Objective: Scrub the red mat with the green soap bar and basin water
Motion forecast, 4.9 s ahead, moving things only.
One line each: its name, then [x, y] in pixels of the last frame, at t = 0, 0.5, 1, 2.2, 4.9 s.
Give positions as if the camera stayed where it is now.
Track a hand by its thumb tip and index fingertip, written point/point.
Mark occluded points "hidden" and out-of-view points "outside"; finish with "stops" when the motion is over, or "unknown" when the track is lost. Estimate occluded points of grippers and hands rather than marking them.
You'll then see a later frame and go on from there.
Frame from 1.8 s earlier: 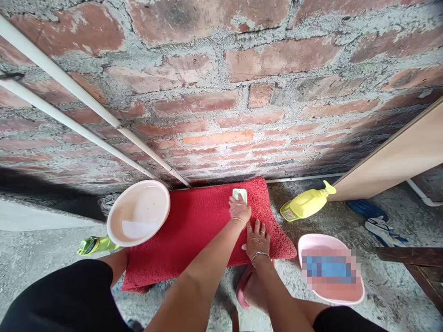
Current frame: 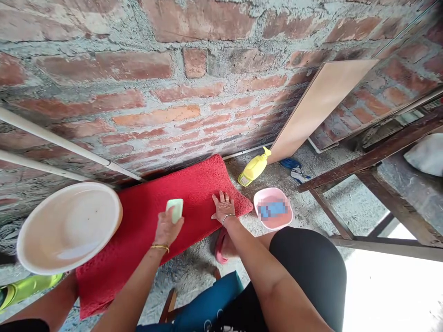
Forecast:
pale green soap bar: [174, 210] [197, 230] hidden [161, 235] [214, 204]
left hand: [180, 219]/[175, 207] [197, 246]/[195, 227] unknown
right hand: [211, 219]/[212, 195] [214, 217]/[214, 196] [216, 214]/[216, 197] [221, 214]/[216, 200] [217, 217]/[215, 202]

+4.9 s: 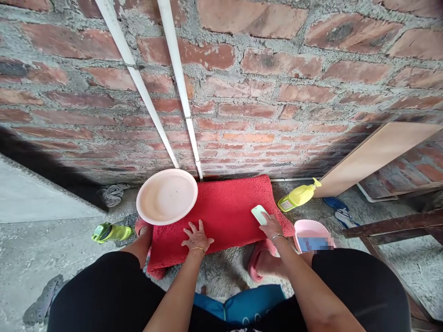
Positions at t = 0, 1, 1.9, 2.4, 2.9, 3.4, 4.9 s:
pale green soap bar: [260, 215] [270, 218] [273, 230] [275, 239] [280, 239] [257, 221] hidden
left hand: [211, 239]/[200, 221] [211, 240]/[198, 220] [213, 233]/[203, 218] [210, 232]/[201, 220] [207, 232]/[201, 223] [207, 237]/[188, 222] [208, 233]/[187, 222]

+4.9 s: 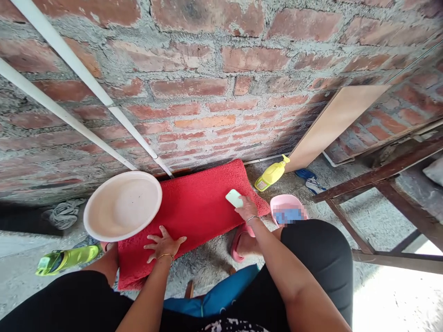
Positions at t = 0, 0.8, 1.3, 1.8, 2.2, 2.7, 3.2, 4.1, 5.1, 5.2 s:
pale green soap bar: hidden [254, 199] [185, 211] [248, 193] [207, 198] [222, 190] [226, 189] [234, 188] [228, 186] [228, 185]

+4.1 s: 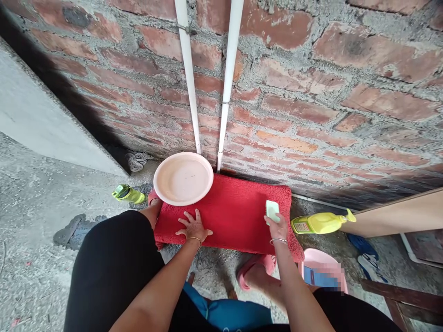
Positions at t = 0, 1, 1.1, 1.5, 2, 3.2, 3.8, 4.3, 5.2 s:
pale green soap bar: [273, 211] [268, 206] [268, 206] [226, 192] [289, 213] [265, 203] [263, 195] [260, 193] [283, 198]

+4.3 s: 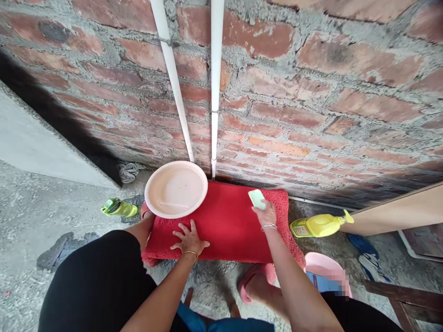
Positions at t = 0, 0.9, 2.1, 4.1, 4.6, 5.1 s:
pale green soap bar: [258, 199] [280, 203] [260, 222] [220, 240] [256, 249] [284, 265]
left hand: [206, 242]/[191, 221] [206, 242]/[192, 221] [208, 240]/[192, 220] [196, 237]/[200, 230] [200, 238]/[204, 230] [202, 237]/[205, 229]
right hand: [253, 207]/[259, 201] [273, 210]/[280, 206] [255, 233]/[260, 227] [221, 257]/[225, 243] [253, 264]/[257, 250] [280, 279]/[285, 271]

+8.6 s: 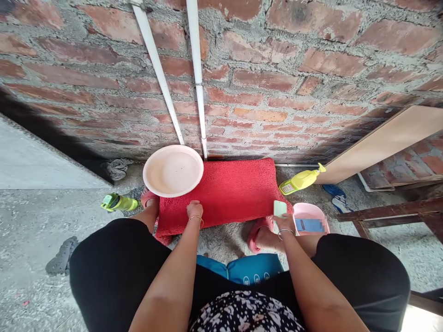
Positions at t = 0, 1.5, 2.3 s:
pale green soap bar: hidden [254, 196] [245, 197]

